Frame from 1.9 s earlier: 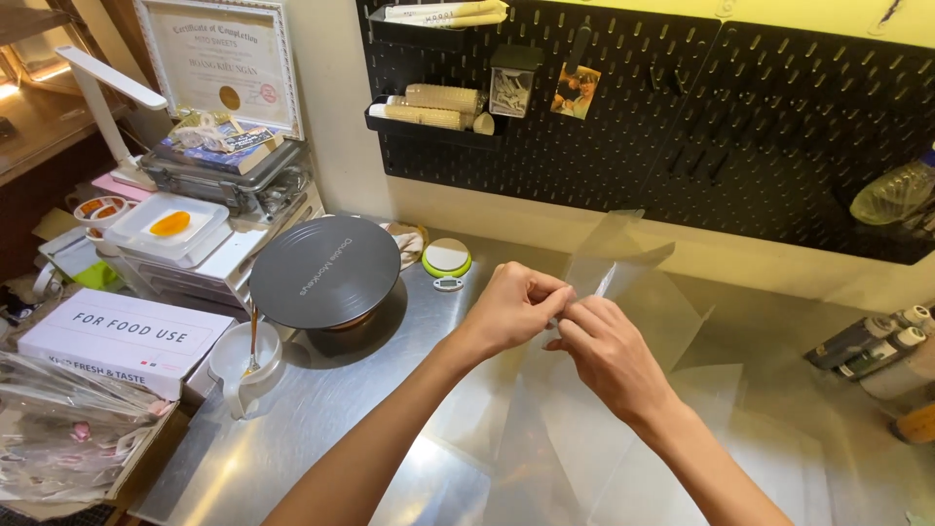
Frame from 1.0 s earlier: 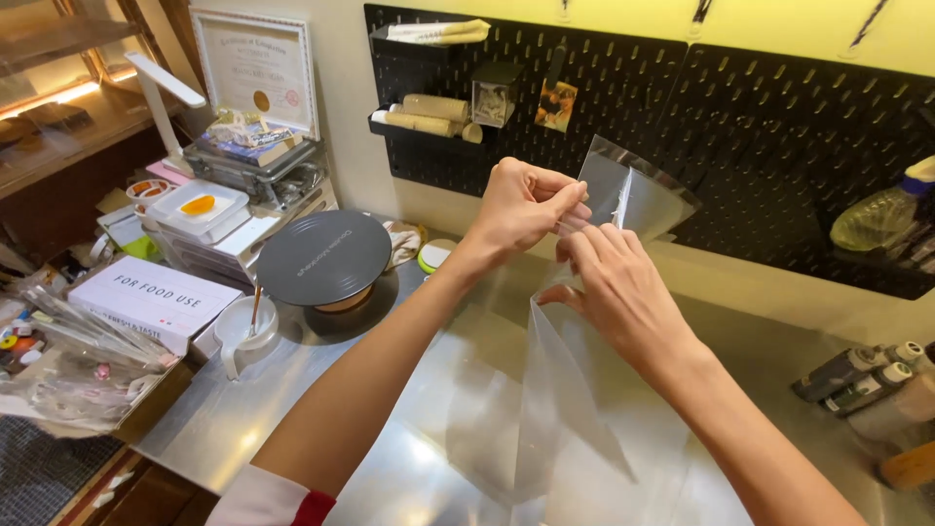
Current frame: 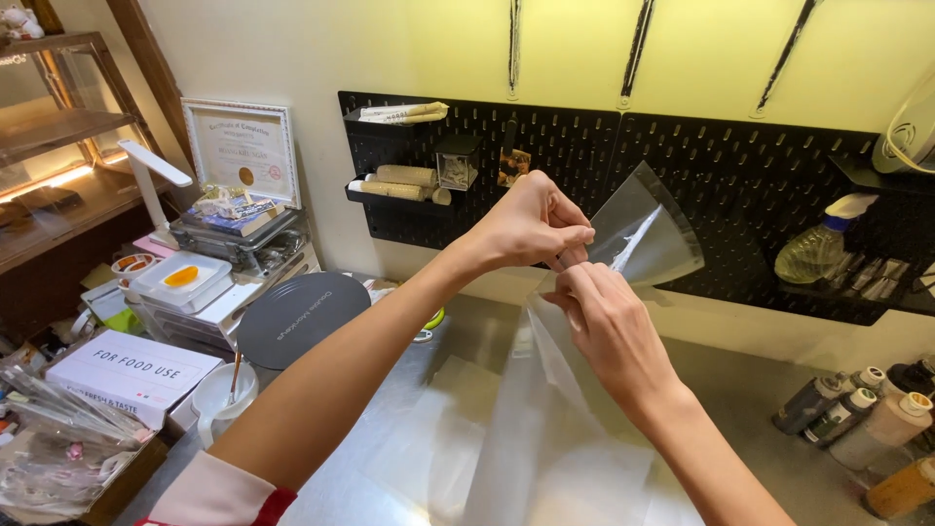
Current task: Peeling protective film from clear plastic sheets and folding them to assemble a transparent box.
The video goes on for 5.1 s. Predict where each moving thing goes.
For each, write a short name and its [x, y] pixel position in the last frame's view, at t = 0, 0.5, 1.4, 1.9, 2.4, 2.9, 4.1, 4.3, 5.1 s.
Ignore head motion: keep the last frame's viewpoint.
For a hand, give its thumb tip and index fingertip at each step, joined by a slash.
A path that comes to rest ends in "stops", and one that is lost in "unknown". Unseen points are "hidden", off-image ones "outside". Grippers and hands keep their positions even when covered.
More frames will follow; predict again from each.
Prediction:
clear plastic box sheet: [570, 380] [560, 351] [572, 343] [562, 329] [541, 310] [551, 318] [592, 257] [617, 263] [635, 256]
thin protective film: hidden hidden hidden [643, 288] [609, 287] [550, 320] [599, 277] [587, 279] [587, 279]
left hand: [583, 234]/[599, 236] [571, 194]/[582, 193] [546, 264]/[553, 270] [509, 236]/[524, 237] [473, 229]/[483, 224] [435, 255]/[438, 255] [567, 131]/[566, 147] [551, 104]/[552, 117] [502, 146]/[516, 68]
right hand: [555, 294]/[563, 297] [554, 310]/[551, 313] [574, 315]/[559, 325] [635, 252]/[698, 226] [648, 267]/[645, 278] [633, 251]/[629, 256] [727, 215]/[706, 224] [670, 218]/[686, 208] [689, 204]/[673, 186]

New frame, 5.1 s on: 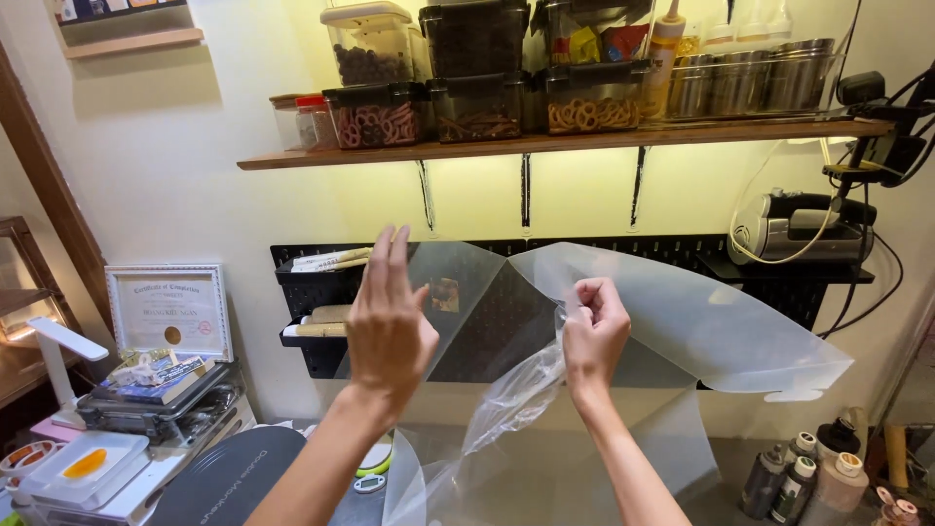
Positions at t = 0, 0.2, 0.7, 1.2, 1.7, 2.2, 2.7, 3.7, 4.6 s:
clear plastic box sheet: [548, 373] [548, 386] [534, 388] [534, 383] [547, 358] [543, 369] [524, 380] [506, 365] [445, 345]
thin protective film: [514, 397] [520, 423] [569, 443] [528, 427] [507, 425] [518, 415] [494, 420] [473, 426] [510, 385]
left hand: [415, 291]/[414, 234] [463, 315]/[464, 242] [486, 319]/[487, 279] [486, 306]/[473, 261] [526, 283]/[493, 243] [526, 297]/[513, 248] [518, 282]/[509, 235] [480, 286]/[442, 239] [447, 258]/[444, 276]
right hand: [586, 316]/[568, 304] [553, 303]/[539, 324] [584, 293]/[579, 300] [588, 310]/[591, 300] [544, 339]/[534, 265] [564, 328]/[551, 279] [540, 304]/[541, 304] [572, 314]/[564, 323] [513, 215]/[505, 227]

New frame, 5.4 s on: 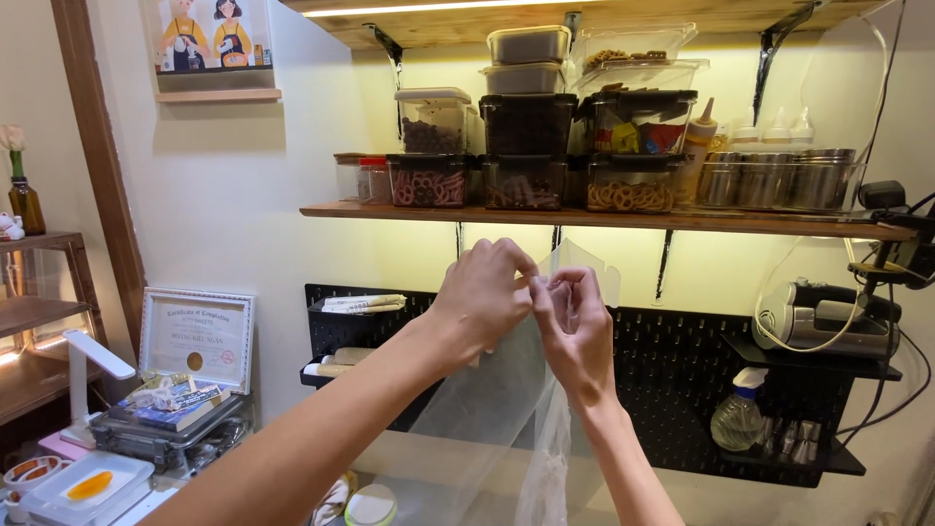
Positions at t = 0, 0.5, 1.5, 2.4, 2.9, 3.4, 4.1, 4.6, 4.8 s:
clear plastic box sheet: [504, 409] [508, 420] [526, 416] [529, 412] [539, 416] [542, 416] [489, 413] [500, 419] [501, 417]
thin protective film: [549, 446] [545, 459] [562, 476] [550, 455] [548, 460] [550, 438] [502, 456] [523, 475] [527, 472]
left hand: [528, 284]/[534, 294] [512, 297]/[509, 297] [534, 285]/[537, 262] [516, 304]/[519, 316] [507, 308]/[512, 309] [503, 297]/[517, 301] [524, 270]/[523, 283] [481, 277]/[475, 292] [471, 270]/[468, 279]
right hand: [540, 282]/[544, 292] [544, 299]/[553, 279] [554, 298]/[550, 303] [547, 326]/[544, 331] [577, 306]/[554, 332] [572, 321]/[555, 329] [531, 420]/[510, 403] [563, 426]/[553, 405] [565, 416]/[568, 413]

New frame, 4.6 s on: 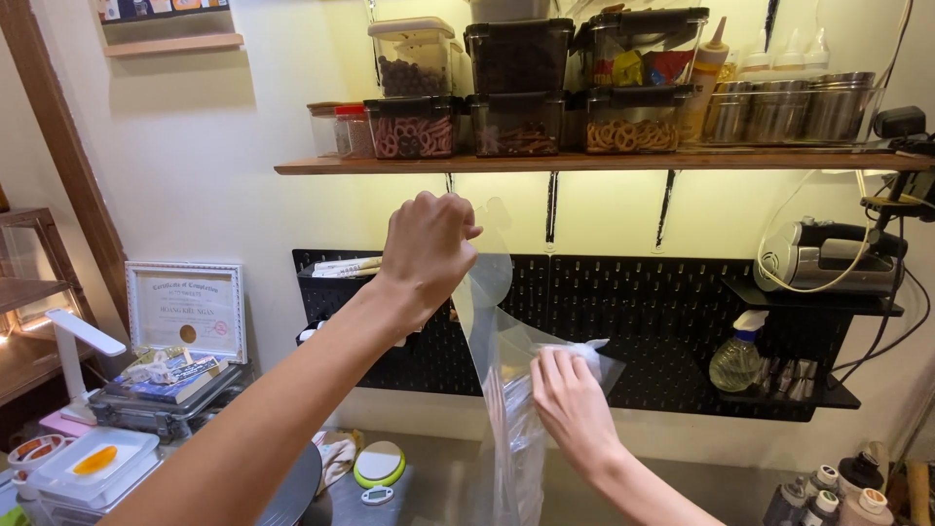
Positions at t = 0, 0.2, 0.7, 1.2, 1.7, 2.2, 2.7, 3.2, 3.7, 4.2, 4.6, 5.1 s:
clear plastic box sheet: [497, 380] [498, 377] [470, 393] [532, 397] [563, 395] [521, 402] [512, 400] [494, 398] [488, 393] [552, 380] [568, 357] [546, 336]
thin protective film: [523, 431] [526, 428] [563, 428] [591, 445] [618, 461] [616, 436] [603, 439] [583, 415] [571, 412] [575, 378] [610, 370] [591, 385]
left hand: [470, 233]/[464, 249] [459, 225]/[456, 235] [385, 239]/[381, 239] [450, 342]/[454, 292] [539, 293]/[504, 313] [531, 293]/[539, 283] [515, 261]/[518, 293] [448, 235]/[468, 271] [394, 239]/[405, 249] [501, 260]/[482, 217] [517, 228]/[508, 223] [475, 200]/[475, 181]
right hand: [561, 381]/[551, 361] [563, 371]/[567, 369] [543, 317]/[561, 339] [517, 312]/[522, 318] [555, 304]/[560, 307] [593, 290]/[578, 292] [527, 298]/[541, 280] [638, 263]/[618, 277] [593, 304]/[587, 291] [553, 266]/[540, 266] [587, 220]/[592, 217] [597, 324]/[623, 289]

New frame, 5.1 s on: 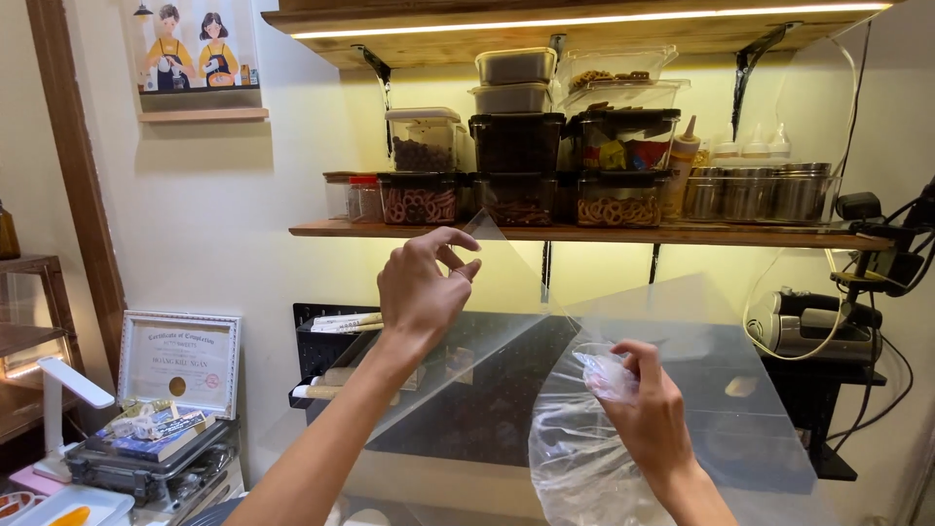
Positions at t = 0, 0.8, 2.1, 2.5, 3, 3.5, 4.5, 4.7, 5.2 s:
clear plastic box sheet: [541, 394] [545, 396] [531, 374] [559, 380] [605, 372] [626, 396] [559, 412] [510, 390] [507, 363]
thin protective film: [584, 446] [592, 426] [593, 390] [604, 404] [620, 401] [666, 427] [542, 441] [540, 412] [564, 419]
left hand: [476, 265]/[476, 247] [432, 285]/[430, 245] [416, 333]/[454, 247] [439, 347]/[471, 289] [560, 316]/[518, 302] [556, 295]/[542, 317] [532, 377]/[491, 309] [503, 326]/[484, 304] [488, 270]/[468, 246]
right hand: [589, 384]/[613, 350] [588, 306]/[593, 293] [600, 288]/[623, 253] [596, 290]/[615, 246] [598, 276]/[602, 271] [664, 276]/[663, 292] [547, 331]/[551, 328] [548, 312]/[575, 297] [643, 347]/[642, 358]

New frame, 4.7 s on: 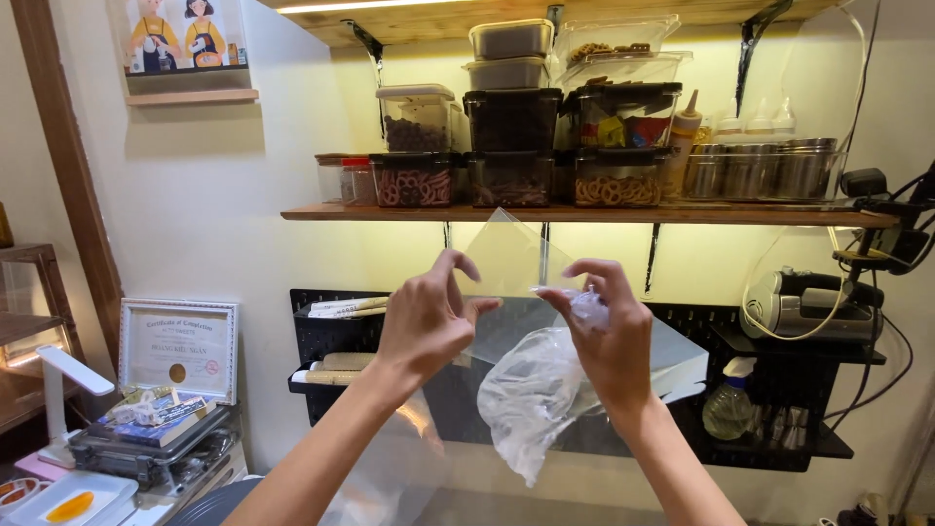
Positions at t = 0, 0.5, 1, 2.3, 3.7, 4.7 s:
clear plastic box sheet: [504, 373] [501, 345] [495, 341] [511, 341] [508, 319] [482, 317]
thin protective film: [533, 394] [559, 401] [599, 382] [589, 345] [625, 337] [647, 376]
left hand: [497, 309]/[477, 287] [480, 253]/[460, 228] [471, 244]/[449, 227] [468, 259]/[450, 233] [446, 226]/[430, 205] [431, 227]/[424, 186]
right hand: [541, 294]/[569, 279] [639, 328]/[638, 340] [669, 341]/[688, 326] [621, 333]/[629, 317] [697, 308]/[686, 255] [689, 322]/[660, 321]

